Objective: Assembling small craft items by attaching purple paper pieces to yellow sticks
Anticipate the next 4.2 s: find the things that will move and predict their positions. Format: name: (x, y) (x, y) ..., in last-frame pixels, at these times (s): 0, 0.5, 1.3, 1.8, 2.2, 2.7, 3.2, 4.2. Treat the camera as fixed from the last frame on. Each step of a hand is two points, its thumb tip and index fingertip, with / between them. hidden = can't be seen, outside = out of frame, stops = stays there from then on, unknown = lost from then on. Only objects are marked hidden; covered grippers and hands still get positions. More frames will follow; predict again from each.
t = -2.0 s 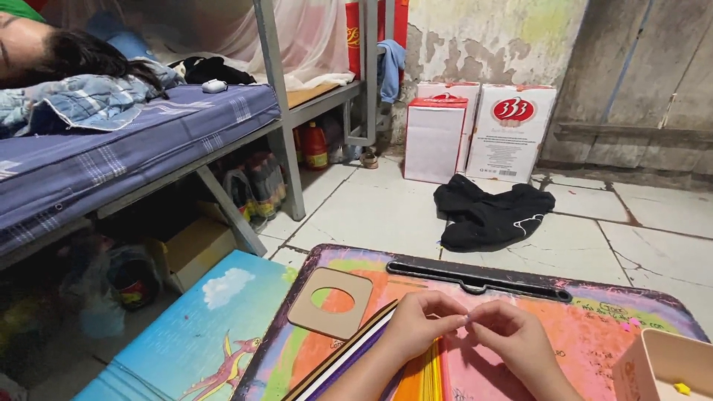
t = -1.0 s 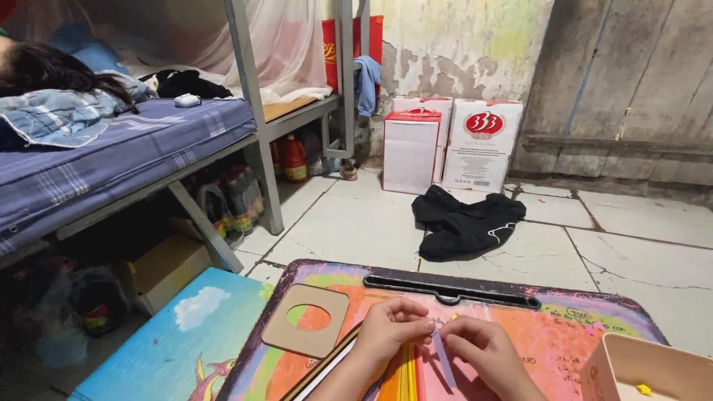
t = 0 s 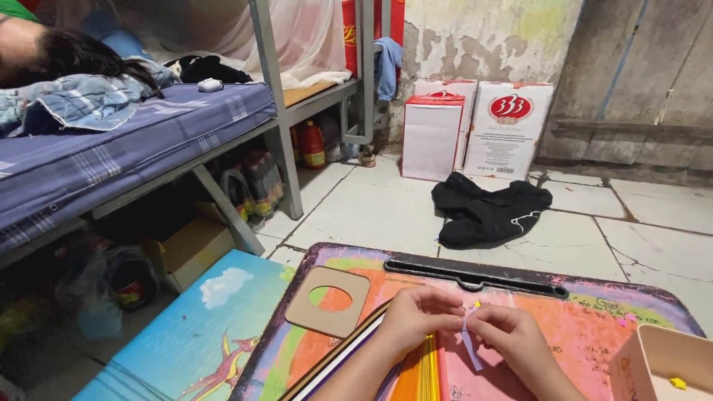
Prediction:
light purple paper strip: (468, 338) (469, 339) (468, 335) (466, 325) (461, 307) (464, 326) (460, 320) (460, 319)
left hand: (466, 323)/(463, 305) (462, 320)/(459, 305) (461, 318)/(457, 304) (456, 309)/(452, 297) (458, 313)/(455, 299) stops
right hand: (467, 322)/(462, 334) (469, 322)/(463, 332) (468, 320)/(466, 333) (466, 325)/(460, 315) (464, 322)/(463, 315) (467, 325)/(462, 321) (461, 328)/(457, 338) (463, 326)/(460, 316)

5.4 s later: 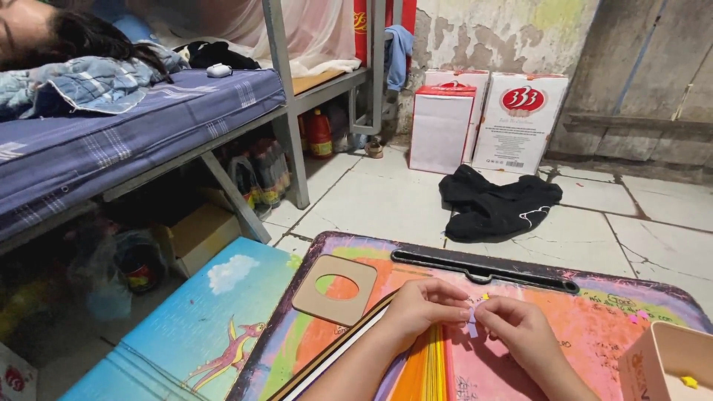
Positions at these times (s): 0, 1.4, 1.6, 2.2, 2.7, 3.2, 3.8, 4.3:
light purple paper strip: (472, 321) (474, 317) (471, 317) (470, 314) (471, 314) (468, 304) (473, 301) (474, 305)
left hand: (469, 316)/(467, 301) (471, 310)/(471, 297) (469, 309)/(470, 296) (471, 307)/(470, 292) (470, 306)/(468, 291) (469, 300)/(463, 287) (474, 301)/(476, 298) (473, 307)/(472, 306)
right hand: (475, 310)/(476, 329) (472, 305)/(472, 319) (470, 306)/(470, 317) (474, 302)/(474, 317) (481, 306)/(471, 308) (466, 310)/(463, 306) (473, 301)/(471, 311) (474, 308)/(472, 315)

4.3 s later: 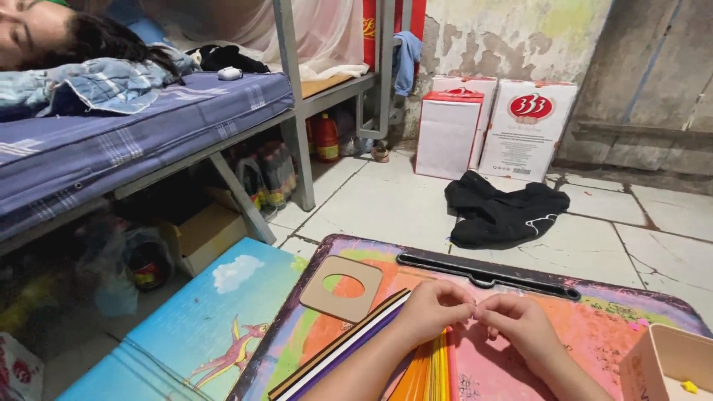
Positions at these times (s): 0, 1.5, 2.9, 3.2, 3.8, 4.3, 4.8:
left hand: (474, 311)/(474, 310) (478, 316)/(485, 301) (483, 313)/(483, 306) (482, 312)/(483, 305) (477, 305)/(475, 300) (470, 299)/(467, 295) (468, 297)/(469, 294)
right hand: (476, 313)/(474, 320) (481, 311)/(481, 318) (484, 311)/(483, 322) (481, 309)/(484, 321) (477, 308)/(476, 317) (475, 307)/(468, 299) (474, 308)/(467, 300)

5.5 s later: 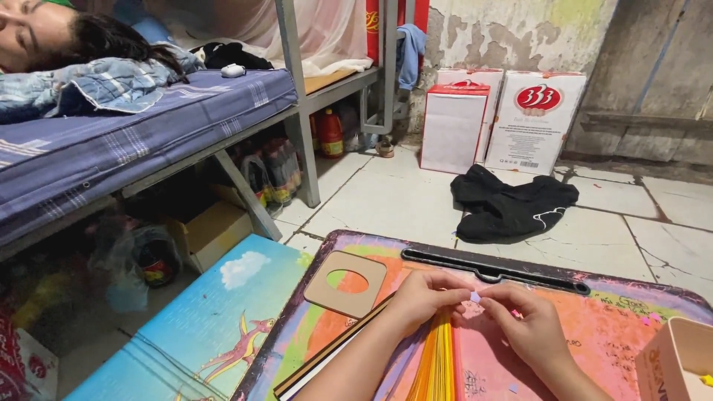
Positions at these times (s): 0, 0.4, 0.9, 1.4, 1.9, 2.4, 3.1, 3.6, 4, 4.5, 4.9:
right hand: (484, 301)/(475, 297) (485, 302)/(478, 299) (486, 301)/(478, 300) (486, 301)/(479, 300) (486, 302)/(479, 300) (482, 299)/(478, 297) (480, 305)/(475, 306) (481, 307)/(479, 312) (481, 302)/(477, 303) (480, 302)/(478, 302) (485, 301)/(484, 305)

